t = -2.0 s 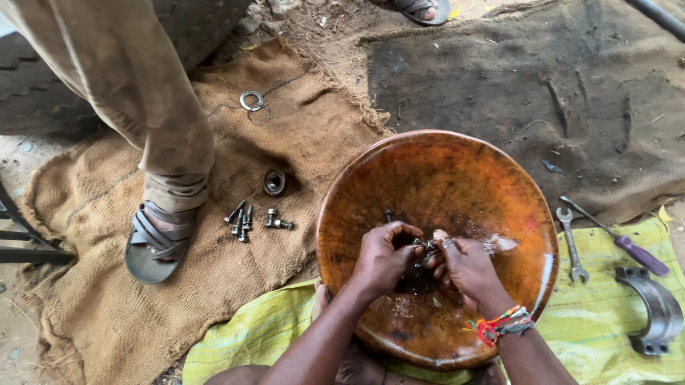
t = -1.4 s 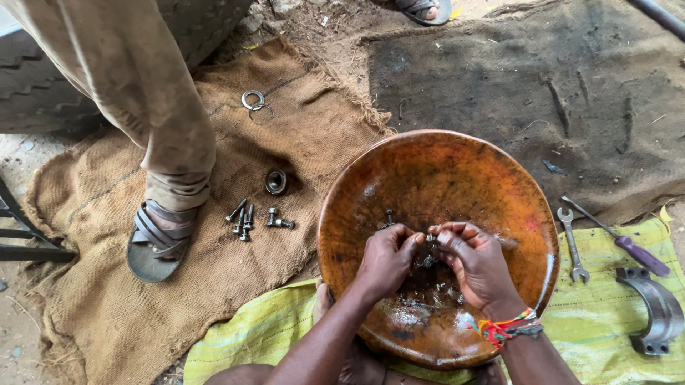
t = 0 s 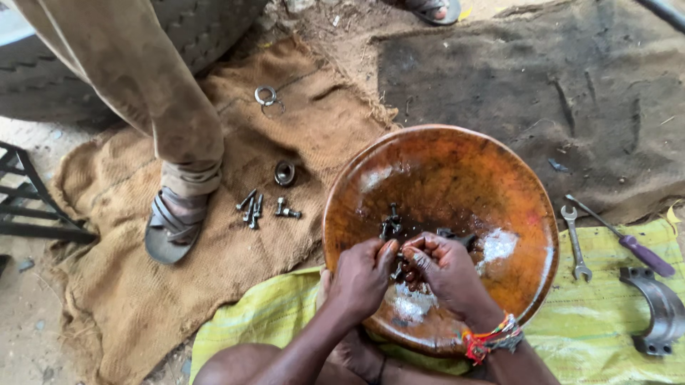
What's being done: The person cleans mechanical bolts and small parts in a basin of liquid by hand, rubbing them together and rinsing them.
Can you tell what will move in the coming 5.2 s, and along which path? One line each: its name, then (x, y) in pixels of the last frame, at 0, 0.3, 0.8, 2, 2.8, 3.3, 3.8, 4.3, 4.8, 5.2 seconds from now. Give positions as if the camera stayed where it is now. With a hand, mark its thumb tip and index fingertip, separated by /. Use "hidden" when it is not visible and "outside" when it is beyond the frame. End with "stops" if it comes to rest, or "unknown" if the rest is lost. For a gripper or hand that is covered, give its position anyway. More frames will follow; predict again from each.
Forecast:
steel bolt with nut: hidden (410, 252) (410, 238) (407, 238) (406, 247) (405, 253) (412, 253) (416, 244) (412, 250) (403, 242)
left hand: (392, 244)/(388, 268) (404, 237)/(403, 267) (405, 240)/(409, 237) (397, 230)/(398, 250) (398, 238)/(401, 256) (396, 239)/(391, 268) (400, 239)/(403, 262) (408, 244)/(414, 240) (402, 249)/(407, 247) (399, 243)/(397, 238)
right hand: (407, 252)/(401, 254) (416, 261)/(415, 251) (425, 246)/(420, 238) (416, 243)/(410, 233) (421, 254)/(411, 244) (411, 261)/(413, 249) (415, 261)/(414, 245) (427, 247)/(420, 254) (423, 246)/(415, 245) (418, 246)/(415, 240)

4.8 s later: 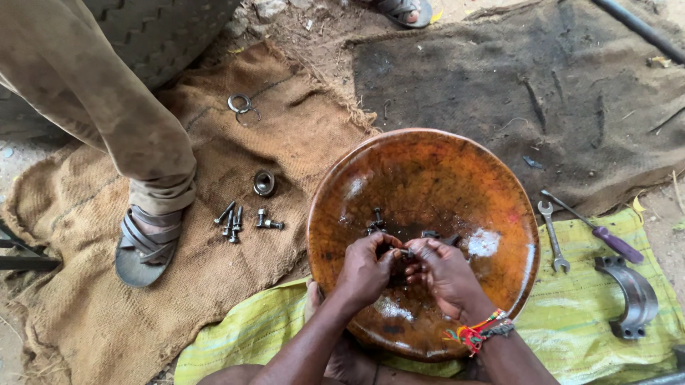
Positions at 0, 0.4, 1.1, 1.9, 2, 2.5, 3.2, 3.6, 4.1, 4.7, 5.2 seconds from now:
steel bolt with nut: (405, 252) (393, 244) (368, 239) (400, 243) (399, 243) (399, 243) (400, 242) (399, 242) (402, 243) (400, 246) (323, 230)
left hand: (394, 252)/(400, 250) (392, 246)/(389, 241) (366, 240)/(368, 237) (391, 241)/(397, 240) (390, 241)/(397, 240) (392, 239)/(399, 237) (392, 242)/(399, 239) (389, 240)/(396, 239) (392, 243)/(398, 242) (393, 248)/(398, 247) (274, 211)/(262, 198)
right hand: (415, 248)/(407, 247) (410, 248)/(407, 242) (401, 251)/(397, 246) (414, 249)/(410, 237) (413, 248)/(410, 235) (418, 245)/(410, 236) (432, 226)/(418, 259) (425, 231)/(415, 262) (421, 238)/(412, 248) (410, 247)/(407, 254) (389, 283)/(388, 266)

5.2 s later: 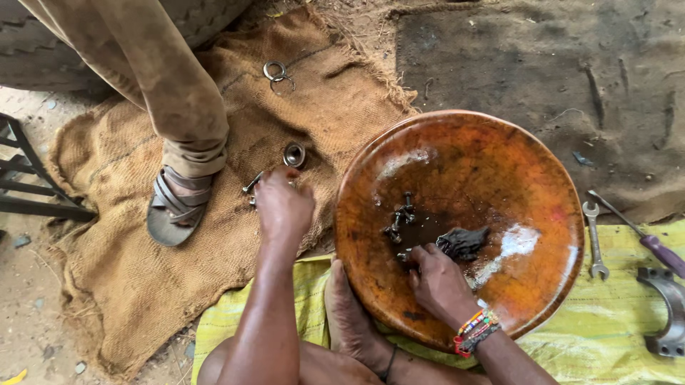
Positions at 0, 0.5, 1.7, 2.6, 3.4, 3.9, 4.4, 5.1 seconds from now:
steel bolt with nut: (357, 211) (285, 190) stops
steel bolt with nut: hidden hidden (426, 229) (413, 225) (411, 220) (426, 227) stops
small dark wet rag: (462, 243) (462, 243) (443, 235) (454, 243) (444, 241) (446, 234) (444, 236) hidden
left hand: (304, 188)/(292, 174) (382, 235)/(389, 228) (425, 229)/(431, 237) (413, 233)/(416, 223) (403, 228)/(408, 214) (413, 234)/(419, 223) (408, 237)/(417, 241) (427, 234)/(428, 227)
right hand: (414, 271)/(414, 254) (416, 256)/(419, 279) (434, 239)/(428, 228) (458, 252)/(452, 239) (449, 251)/(441, 241) (438, 236)/(435, 221) (440, 237)/(434, 223) (443, 230)/(434, 231)

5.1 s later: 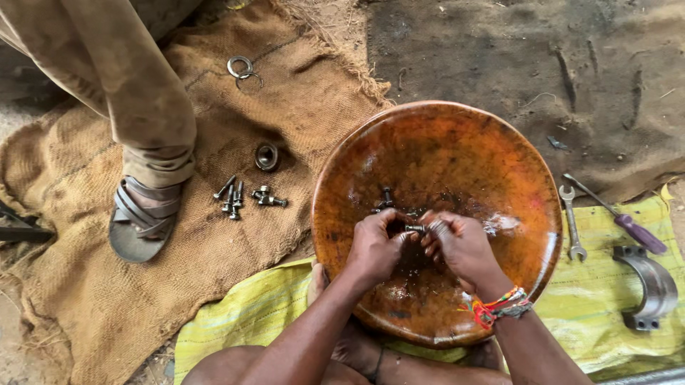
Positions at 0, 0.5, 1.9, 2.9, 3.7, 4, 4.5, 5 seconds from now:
steel bolt with nut: (414, 228) (412, 225) (395, 213) (416, 228) (401, 219) (396, 211) (415, 220) (418, 224)
small dark wet rag: hidden hidden (409, 242) (429, 223) (416, 241) (405, 254) (430, 223) (435, 221)
left hand: (413, 230)/(413, 223) (413, 225)/(416, 224) (392, 215)/(391, 210) (409, 228)/(409, 231) (377, 211)/(377, 214) (386, 216)/(387, 206) (413, 224)/(411, 233) (416, 225)/(409, 213)
right hand: (429, 224)/(420, 226) (427, 228)/(424, 223) (408, 263)/(413, 231) (429, 226)/(425, 221) (415, 248)/(409, 235) (401, 261)/(401, 244) (423, 225)/(418, 223) (427, 220)/(419, 227)

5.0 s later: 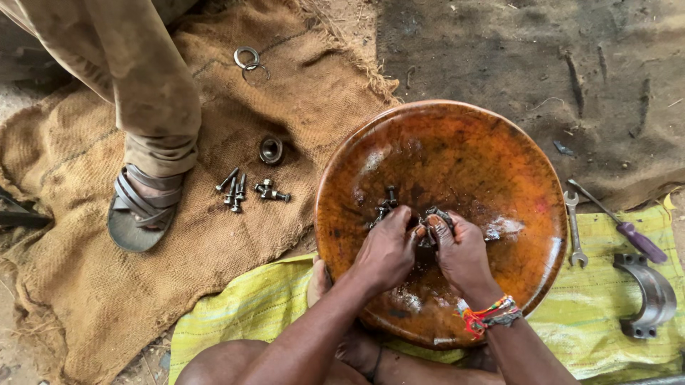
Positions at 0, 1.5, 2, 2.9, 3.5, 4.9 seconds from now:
steel bolt with nut: (418, 222) (396, 211) (420, 212) (425, 218) (430, 218) (421, 224)
small dark wet rag: (437, 219) (423, 220) stops
left hand: (417, 223)/(410, 211) (385, 199)/(383, 208) (409, 219)/(411, 212) (414, 224)/(416, 215) (416, 221)/(415, 218) (413, 228)/(414, 220)
right hand: (428, 219)/(420, 225) (425, 246)/(420, 228) (463, 214)/(455, 207) (438, 232)/(442, 212) (437, 228)/(436, 211) (437, 228)/(435, 227)

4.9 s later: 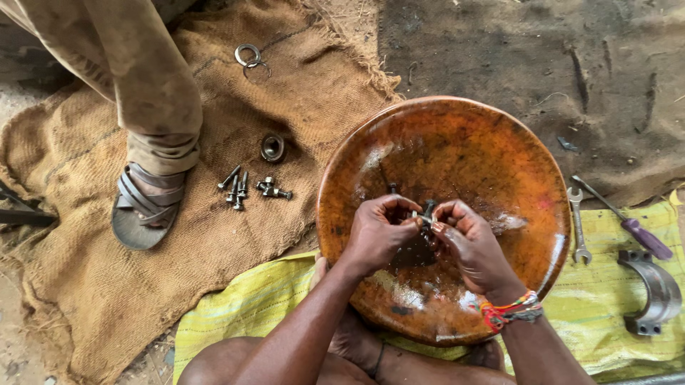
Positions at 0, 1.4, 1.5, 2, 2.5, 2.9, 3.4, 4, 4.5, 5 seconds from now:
left hand: (416, 224)/(417, 215) (420, 226)/(431, 220) (417, 226)/(425, 223) (406, 234)/(407, 234) (417, 218)/(411, 229) (404, 209)/(406, 235) (416, 218)/(413, 230) (413, 216)/(409, 233) (416, 213)/(415, 222) (416, 216)/(417, 215)
right hand: (440, 224)/(438, 223) (430, 228)/(430, 211) (427, 229)/(428, 212) (433, 228)/(426, 236) (430, 220)/(422, 237) (424, 223)/(420, 211) (444, 218)/(435, 217) (440, 222)/(427, 220) (446, 222)/(442, 213) (439, 223)/(430, 211)

